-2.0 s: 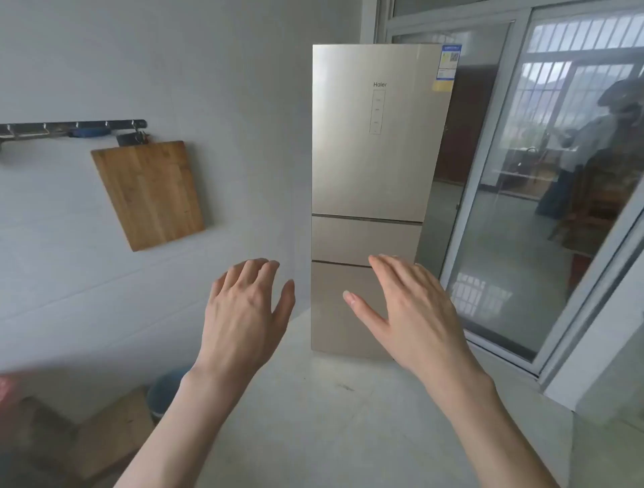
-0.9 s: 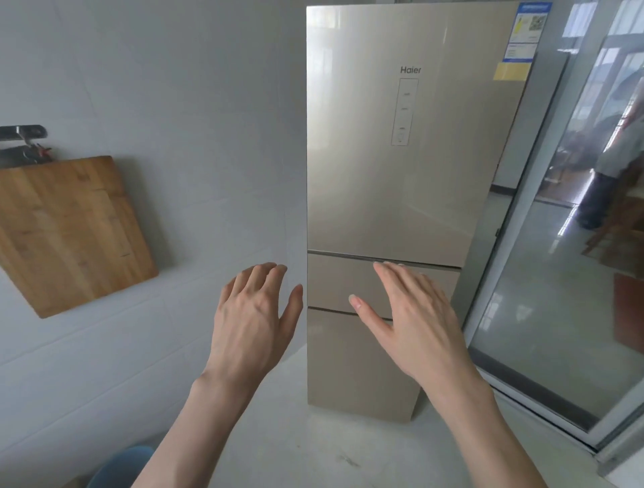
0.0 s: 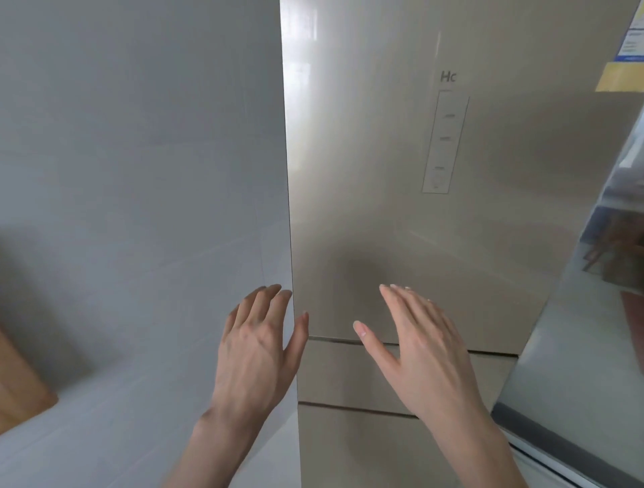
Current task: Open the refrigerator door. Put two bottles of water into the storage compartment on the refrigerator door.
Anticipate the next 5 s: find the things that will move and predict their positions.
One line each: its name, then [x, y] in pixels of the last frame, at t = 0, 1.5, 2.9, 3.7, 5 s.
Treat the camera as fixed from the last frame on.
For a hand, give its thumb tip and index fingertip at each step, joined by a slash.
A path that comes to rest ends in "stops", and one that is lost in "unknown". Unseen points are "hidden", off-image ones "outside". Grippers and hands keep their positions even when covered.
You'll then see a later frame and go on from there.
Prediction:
upper refrigerator door: [438, 161] [405, 183] [462, 203] outside outside
left hand: [298, 316]/[283, 299] [329, 237]/[286, 213] [361, 409]/[336, 324] [536, 415]/[480, 305] outside
right hand: [364, 323]/[387, 292] [364, 246]/[370, 216] [352, 355]/[384, 280] [639, 458]/outside outside

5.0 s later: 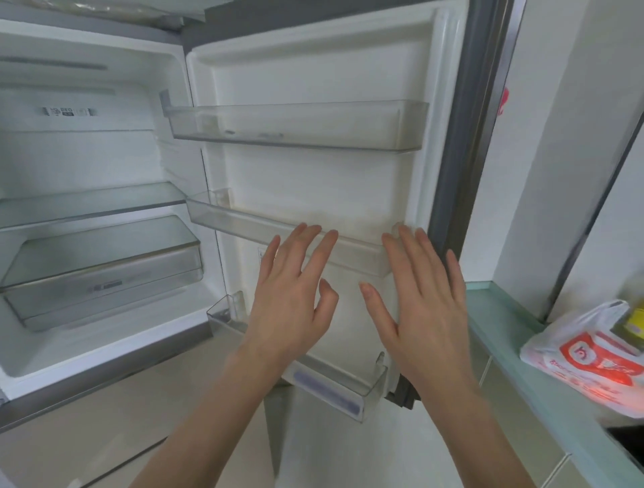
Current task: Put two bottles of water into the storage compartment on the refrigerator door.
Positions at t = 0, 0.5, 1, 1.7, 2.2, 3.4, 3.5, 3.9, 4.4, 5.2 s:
upper refrigerator door: [322, 191] [334, 181] [322, 171] [327, 180] [327, 180] hidden hidden hidden hidden hidden
left hand: [319, 279]/[327, 232] [359, 252]/[351, 213] [353, 235]/[356, 200] [425, 245]/[426, 216] [539, 300]/[539, 281] [608, 302]/[602, 300] [610, 301]/[603, 300] [626, 312]/[623, 312] [611, 328]/[612, 328] [576, 342]/[581, 331]
right hand: [372, 280]/[394, 235] [399, 244]/[414, 216] [404, 227]/[421, 202] [441, 257]/[467, 225] [586, 319]/[613, 313] [637, 316]/outside [629, 315]/outside [636, 318]/outside [633, 323]/[632, 320] [642, 376]/[641, 370]

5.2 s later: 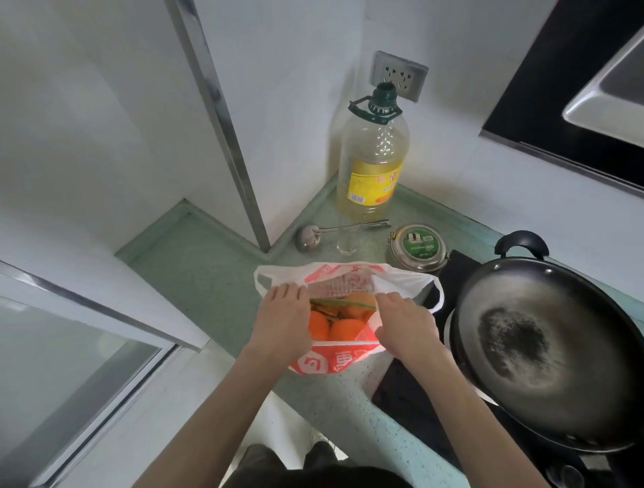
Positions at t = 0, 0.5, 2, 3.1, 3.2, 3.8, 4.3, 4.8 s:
white and red plastic bag: [340, 327] [333, 325] [343, 353] [347, 349] [346, 350] [336, 360] stops
unlabeled water bottle with red cap: [342, 285] [331, 287] [331, 282] [303, 320] [302, 321] [294, 322] [285, 318] [257, 354]
labeled water bottle with red cap: hidden hidden hidden hidden hidden [312, 376] [337, 362] [340, 321]
left hand: [304, 320]/[304, 285] [316, 309]/[318, 290] [316, 268]/[289, 248] [319, 305]/[302, 293] [318, 306]/[301, 295] [311, 302]/[296, 289] [301, 301]/[284, 289] [261, 328]/[244, 303]
right hand: [385, 324]/[382, 305] [349, 291]/[339, 272] [342, 305]/[346, 269] [326, 377]/[328, 366] [324, 383]/[324, 370] [307, 392]/[320, 370] [332, 348]/[342, 323] [338, 307]/[346, 275]

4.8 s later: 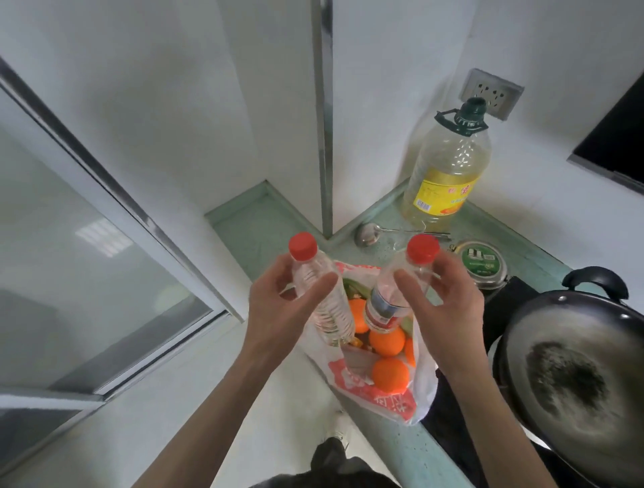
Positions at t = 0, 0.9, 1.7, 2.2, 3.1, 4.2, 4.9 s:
labeled water bottle with red cap: [396, 290] outside hidden hidden hidden hidden hidden

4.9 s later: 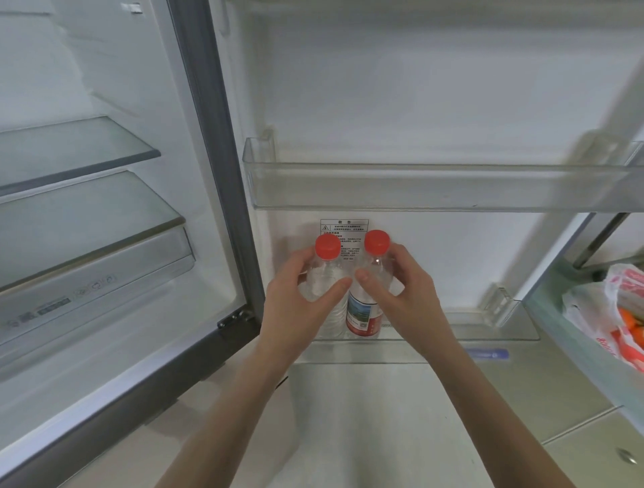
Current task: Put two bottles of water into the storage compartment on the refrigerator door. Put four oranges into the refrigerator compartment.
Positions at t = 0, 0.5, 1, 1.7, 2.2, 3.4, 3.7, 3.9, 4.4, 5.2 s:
white and red plastic bag: [612, 317] [612, 317] [612, 317] [612, 317] [612, 317] [640, 326] [639, 330] outside [643, 323] [643, 323]
orange: [620, 319] [620, 319] [620, 319] [620, 319] [620, 319] [620, 319] [620, 319] [621, 318] [606, 328] [614, 327]
left hand: [348, 279]/[324, 248] [337, 345]/[315, 305] [551, 397]/[537, 356] outside outside outside outside/[643, 301] outside [635, 320]/[629, 305] outside/[635, 297]
right hand: [359, 274]/[368, 244] [435, 325]/[449, 285] [618, 433]/outside outside outside outside outside outside outside outside

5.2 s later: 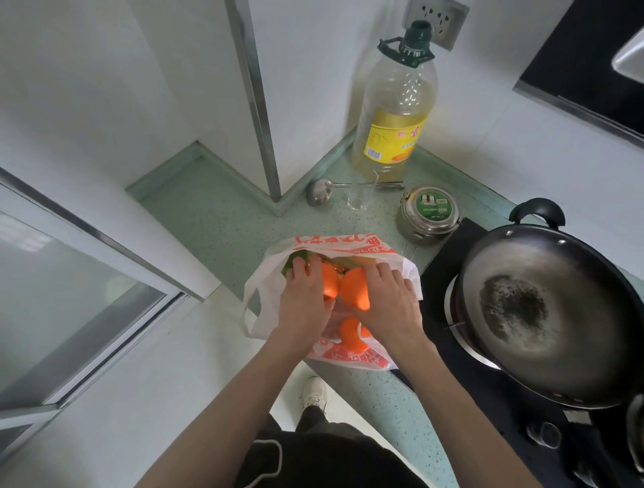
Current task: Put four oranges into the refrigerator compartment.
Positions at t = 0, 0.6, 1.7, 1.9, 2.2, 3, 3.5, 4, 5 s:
orange: [324, 281] [301, 315] outside outside hidden hidden hidden hidden hidden
orange: [355, 289] [359, 301] outside outside hidden hidden hidden hidden hidden
left hand: [334, 298]/[316, 256] [327, 349]/[277, 304] unknown
right hand: [344, 304]/[363, 267] [339, 338]/[359, 272] unknown

